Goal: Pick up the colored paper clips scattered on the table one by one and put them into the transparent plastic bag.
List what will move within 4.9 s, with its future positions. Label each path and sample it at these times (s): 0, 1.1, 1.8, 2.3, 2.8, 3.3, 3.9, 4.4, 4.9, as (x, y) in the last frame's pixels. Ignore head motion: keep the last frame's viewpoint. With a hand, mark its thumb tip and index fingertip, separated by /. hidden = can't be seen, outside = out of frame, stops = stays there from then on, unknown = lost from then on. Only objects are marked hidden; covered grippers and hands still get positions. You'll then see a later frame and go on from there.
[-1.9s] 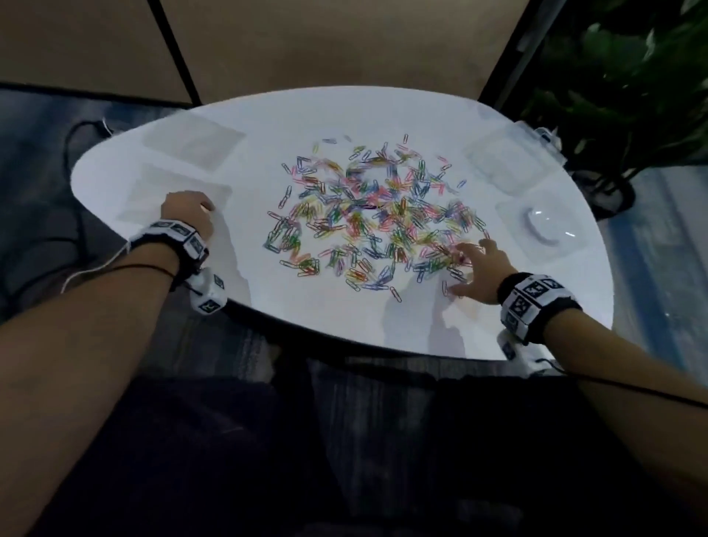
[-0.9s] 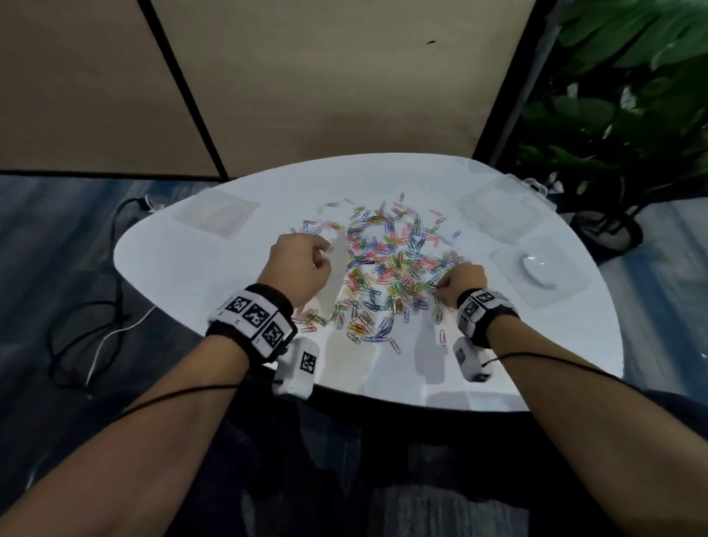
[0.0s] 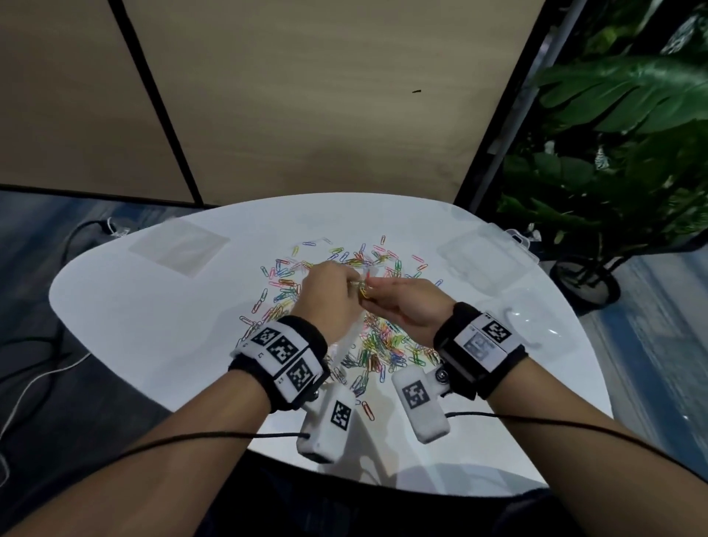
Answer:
transparent plastic bag: (347, 330) (321, 320) (313, 325) (349, 344) (348, 334) (312, 311) (306, 328) (318, 345) (319, 347)
pinch of colored paper clips: hidden hidden (387, 297) (358, 310) hidden hidden hidden hidden hidden
pinch of colored paper clips: hidden hidden hidden hidden hidden hidden (383, 324) (337, 307) hidden
left hand: (351, 281)/(361, 278) (315, 283)/(329, 277) (307, 289)/(319, 285) (348, 304)/(361, 300) (329, 293)/(345, 286) (290, 281)/(308, 275) (294, 291)/(309, 292) (323, 296)/(334, 301) (326, 311)/(341, 311)
right hand: (370, 293)/(363, 286) (408, 401)/(405, 335) (391, 296)/(390, 296) (358, 320)/(352, 313) (387, 315)/(385, 305) (363, 382)/(378, 329) (385, 326)/(386, 327) (345, 314)/(339, 307) (340, 322)/(335, 316)

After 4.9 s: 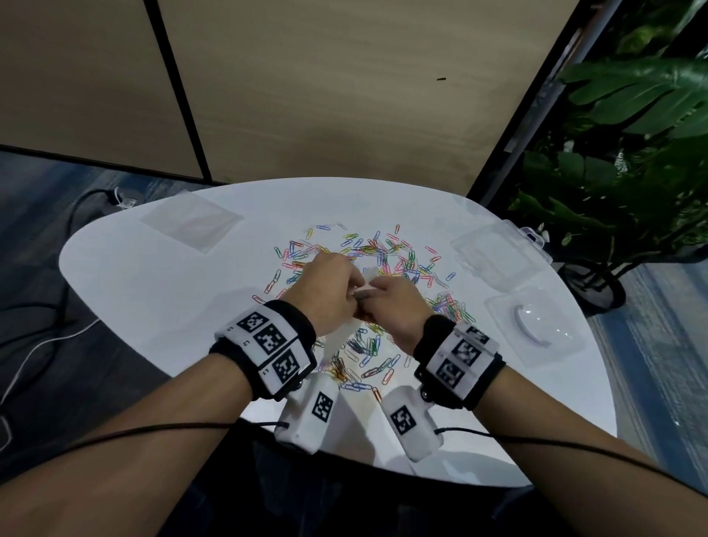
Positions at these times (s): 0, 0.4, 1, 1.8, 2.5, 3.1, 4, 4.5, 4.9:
transparent plastic bag: (341, 330) (353, 308) (283, 297) (308, 297) (326, 339) (311, 304) (240, 289) (279, 305) (294, 326)
pinch of colored paper clips: hidden hidden (343, 376) (337, 287) (342, 301) hidden hidden hidden hidden
pinch of colored paper clips: hidden hidden hidden hidden hidden hidden (335, 337) (303, 270) (312, 283)
left hand: (349, 294)/(363, 295) (331, 281)/(343, 285) (267, 270)/(284, 251) (290, 292)/(300, 294) (326, 300)/(338, 312) (291, 279)/(307, 297) (220, 262)/(242, 266) (265, 275)/(282, 282) (290, 285)/(304, 296)
right hand: (360, 307)/(356, 300) (387, 284)/(380, 279) (355, 382)/(340, 348) (349, 283)/(343, 281) (342, 310)/(333, 314) (359, 328)/(367, 306) (338, 338)/(335, 340) (310, 262)/(303, 262) (318, 293)/(307, 295)

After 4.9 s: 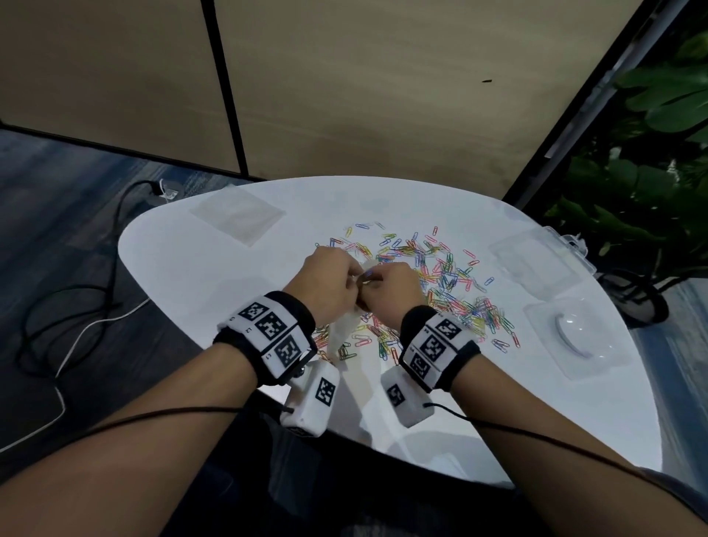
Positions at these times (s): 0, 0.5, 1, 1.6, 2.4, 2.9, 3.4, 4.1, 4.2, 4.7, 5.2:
transparent plastic bag: (344, 321) (280, 259) (263, 279) (278, 268) (285, 297) (245, 270) (270, 279) (293, 286) (293, 288) (284, 280) (290, 285)
pinch of colored paper clips: hidden hidden (294, 335) (293, 308) (293, 267) hidden hidden hidden hidden hidden hidden
pinch of colored paper clips: hidden hidden hidden hidden hidden hidden (329, 287) (330, 242) hidden hidden hidden
left hand: (343, 281)/(356, 293) (250, 232)/(268, 226) (237, 248)/(257, 242) (255, 247)/(274, 248) (274, 254)/(290, 257) (220, 238)/(234, 233) (252, 256)/(269, 257) (279, 261)/(292, 256) (285, 262)/(299, 261) (265, 260)/(283, 259) (275, 264)/(288, 255)
right hand: (366, 291)/(357, 292) (342, 246)/(332, 245) (308, 359)/(292, 341) (356, 277)/(357, 266) (301, 262)/(288, 259) (311, 267)/(294, 260) (349, 316)/(339, 306) (338, 241)/(336, 237) (312, 255)/(311, 249) (325, 270)/(307, 270) (391, 347)/(358, 320)

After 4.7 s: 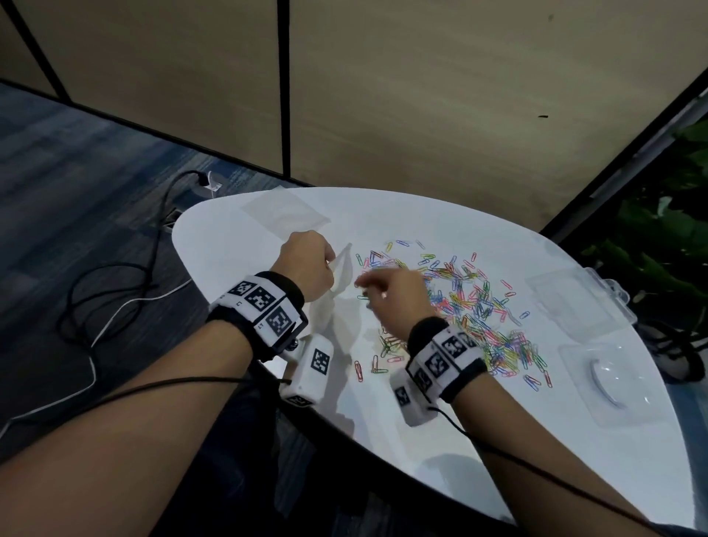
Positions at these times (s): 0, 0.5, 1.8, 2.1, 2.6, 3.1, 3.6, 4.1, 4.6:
transparent plastic bag: (334, 288) (338, 294) (400, 342) (400, 339) (400, 313) (396, 311) (407, 321) (396, 335) (382, 311)
pinch of colored paper clips: hidden (404, 329) (423, 308) hidden hidden hidden hidden hidden hidden
pinch of colored paper clips: hidden hidden hidden hidden hidden (434, 343) (431, 298) hidden hidden
left hand: (319, 267)/(335, 268) (327, 271)/(339, 264) (416, 299)/(422, 302) (408, 300)/(423, 307) (396, 288)/(405, 287) (388, 287)/(398, 281) (405, 294)/(415, 296) (402, 299)/(411, 306) (365, 279)/(380, 282)
right hand: (374, 284)/(356, 281) (422, 367)/(393, 336) (420, 324)/(416, 323) (433, 318)/(412, 313) (451, 365)/(456, 343) (442, 341)/(436, 345) (435, 297)/(432, 296) (417, 315)/(409, 317) (426, 389)/(437, 333)

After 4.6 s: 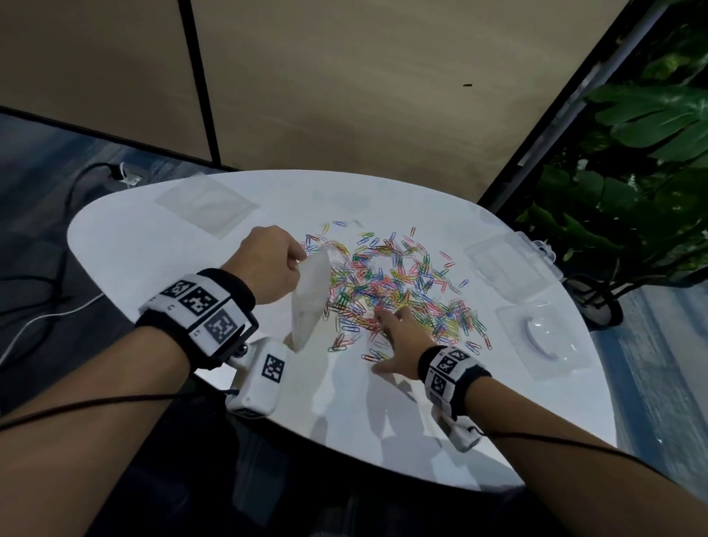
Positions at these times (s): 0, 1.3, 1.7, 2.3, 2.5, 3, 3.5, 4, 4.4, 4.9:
transparent plastic bag: (311, 296) (313, 315) (319, 296) (314, 298) (320, 300) (344, 302) (337, 300) (343, 301) (349, 303) (357, 307)
pinch of colored paper clips: (379, 341) (333, 277) hidden hidden hidden hidden hidden hidden hidden hidden
pinch of colored paper clips: hidden hidden hidden hidden (384, 334) (377, 264) hidden hidden hidden hidden
pinch of colored paper clips: hidden hidden hidden hidden hidden hidden hidden hidden (414, 326) (399, 272)
left hand: (289, 264)/(306, 266) (315, 272)/(335, 271) (303, 269)/(319, 266) (300, 271)/(316, 267) (308, 274)/(322, 269) (335, 280)/(348, 278) (326, 274)/(340, 277) (332, 275)/(348, 275) (336, 281)/(356, 287) (353, 284)/(363, 281)
right hand: (370, 369)/(378, 312) (335, 285)/(332, 279) (351, 268)/(337, 273) (384, 344)/(363, 324) (395, 325)/(388, 332) (387, 260)/(382, 256) (374, 277)/(362, 274) (419, 372)/(394, 338) (426, 323)/(421, 326) (410, 274)/(402, 267)

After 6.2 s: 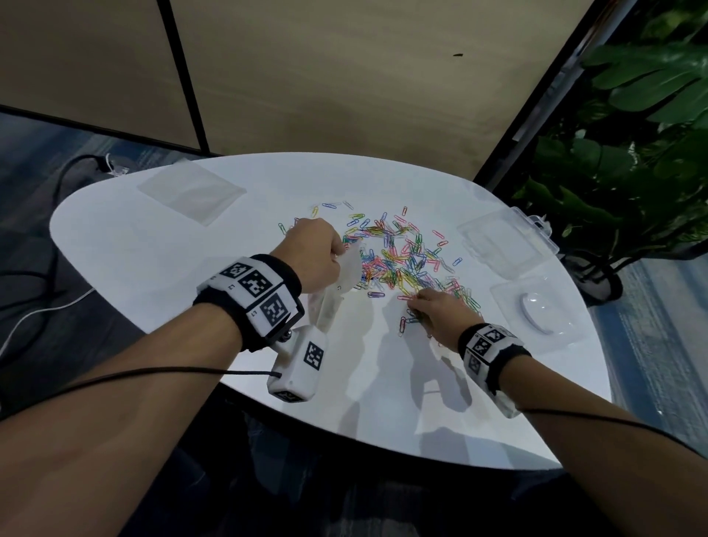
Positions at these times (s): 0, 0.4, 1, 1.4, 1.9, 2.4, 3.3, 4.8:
transparent plastic bag: (336, 283) (342, 283) (338, 300) (367, 287) (363, 281) (348, 267) (356, 293) (361, 277)
pinch of colored paper clips: (410, 307) (420, 261) (353, 273) hidden hidden hidden hidden hidden
left hand: (327, 256)/(343, 251) (336, 260)/(350, 252) (347, 268)/(355, 269) (359, 248)/(371, 249) (348, 263)/(372, 241) (336, 237)/(349, 226) (360, 253)/(372, 252) (352, 253)/(365, 251)
right hand: (418, 312)/(411, 306) (422, 269)/(423, 256) (357, 285)/(353, 269) (433, 339)/(450, 299) (405, 316)/(413, 289) (417, 291)/(423, 293) (382, 265)/(365, 267) (412, 241)/(405, 239)

